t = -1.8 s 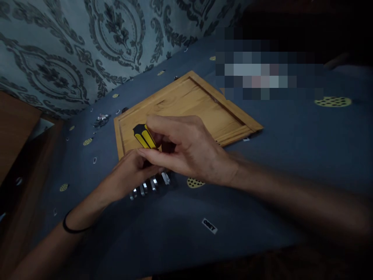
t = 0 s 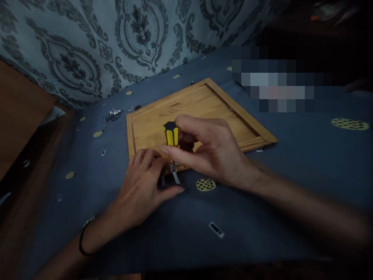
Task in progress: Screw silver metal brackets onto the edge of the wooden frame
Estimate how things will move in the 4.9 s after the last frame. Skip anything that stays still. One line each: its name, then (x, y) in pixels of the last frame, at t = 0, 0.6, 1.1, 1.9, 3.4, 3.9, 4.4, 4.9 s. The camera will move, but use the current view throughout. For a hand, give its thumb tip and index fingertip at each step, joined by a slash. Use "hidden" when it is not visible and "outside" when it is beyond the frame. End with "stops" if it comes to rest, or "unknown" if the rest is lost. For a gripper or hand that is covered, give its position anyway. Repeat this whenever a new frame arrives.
yellow and black screwdriver: (173, 142) (172, 141) (174, 137) (173, 144) (161, 149) (156, 153) (157, 159) (156, 157)
left hand: (182, 185)/(173, 162) (180, 185)/(172, 168) (181, 187)/(171, 171) stops
right hand: (162, 144)/(185, 150) (160, 147)/(180, 149) (158, 144)/(181, 146) (161, 146)/(173, 153) (158, 144)/(154, 138) (146, 155)/(157, 147) (145, 169)/(159, 158) (151, 164)/(157, 150)

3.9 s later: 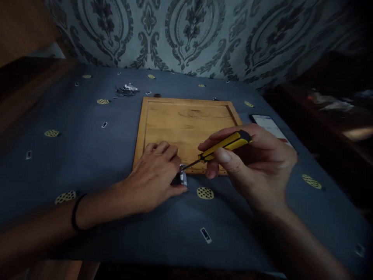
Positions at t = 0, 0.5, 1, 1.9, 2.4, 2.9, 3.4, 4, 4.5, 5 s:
yellow and black screwdriver: (217, 151) (217, 157) (219, 155) (218, 150) (215, 153) (222, 148) (220, 149) (206, 152) (207, 155) (222, 146)
right hand: (208, 149)/(212, 144) (196, 162)/(214, 156) (206, 160)/(222, 148) (207, 152)/(221, 147) (202, 160)/(211, 150) (210, 149)/(230, 147) (206, 150)/(227, 148) (195, 164)/(199, 151) (192, 164)/(196, 152) (206, 145)/(219, 145)

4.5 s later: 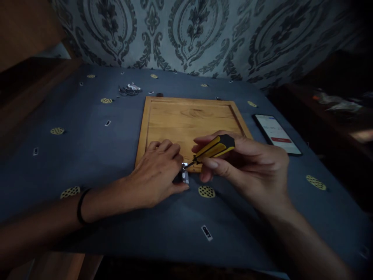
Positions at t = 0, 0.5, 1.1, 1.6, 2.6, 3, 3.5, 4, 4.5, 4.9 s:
yellow and black screwdriver: (209, 152) (225, 143) (217, 146) (213, 146) (221, 146) (217, 149) (206, 149) (228, 144) (219, 146) (216, 151)
right hand: (195, 161)/(199, 149) (209, 142)/(221, 142) (198, 150)/(214, 148) (203, 152)/(207, 144) (211, 141)/(215, 140) (202, 150)/(210, 146) (188, 158)/(207, 147) (208, 144)/(226, 147) (204, 145)/(221, 149) (207, 149)/(207, 142)

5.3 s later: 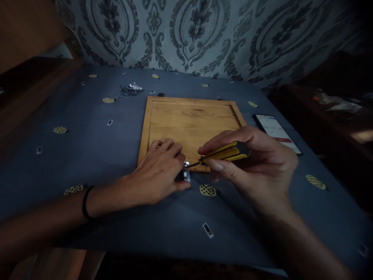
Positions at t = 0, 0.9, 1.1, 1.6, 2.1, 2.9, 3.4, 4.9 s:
yellow and black screwdriver: (218, 156) (224, 148) (219, 148) (249, 145) (270, 125) (282, 119) (250, 135) (229, 148)
right hand: (201, 159)/(212, 153) (209, 145)/(222, 147) (207, 148)/(212, 142) (239, 141)/(248, 140) (309, 93)/(287, 110) (338, 75)/(300, 105) (290, 101)/(259, 115) (236, 137)/(229, 139)

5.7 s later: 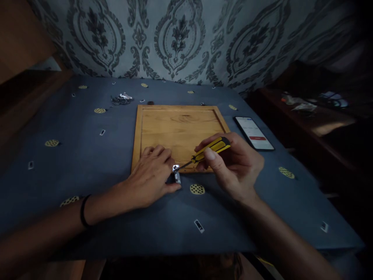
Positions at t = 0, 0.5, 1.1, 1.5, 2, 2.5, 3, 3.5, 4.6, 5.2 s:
yellow and black screwdriver: (203, 154) (204, 155) (194, 150) (205, 149) (203, 150) (198, 152) (196, 157) (199, 157) stops
right hand: (203, 149)/(202, 148) (200, 150)/(198, 147) (181, 151)/(193, 150) (197, 151)/(197, 149) (194, 149)/(197, 146) (187, 153)/(192, 151) (188, 160)/(185, 158) (182, 162)/(201, 161) (184, 161)/(192, 156) (185, 157)/(198, 160)

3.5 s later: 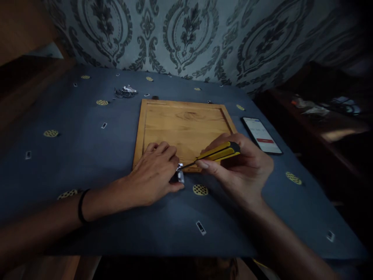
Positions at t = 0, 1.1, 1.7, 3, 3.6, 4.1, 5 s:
yellow and black screwdriver: (209, 156) (209, 154) (209, 154) (210, 151) (205, 166) (206, 149) (212, 149)
right hand: (190, 161)/(211, 160) (192, 160)/(201, 155) (194, 155)/(208, 160) (199, 150)/(210, 157) (188, 167)/(200, 164) (196, 153)/(198, 150) (198, 153)/(208, 150)

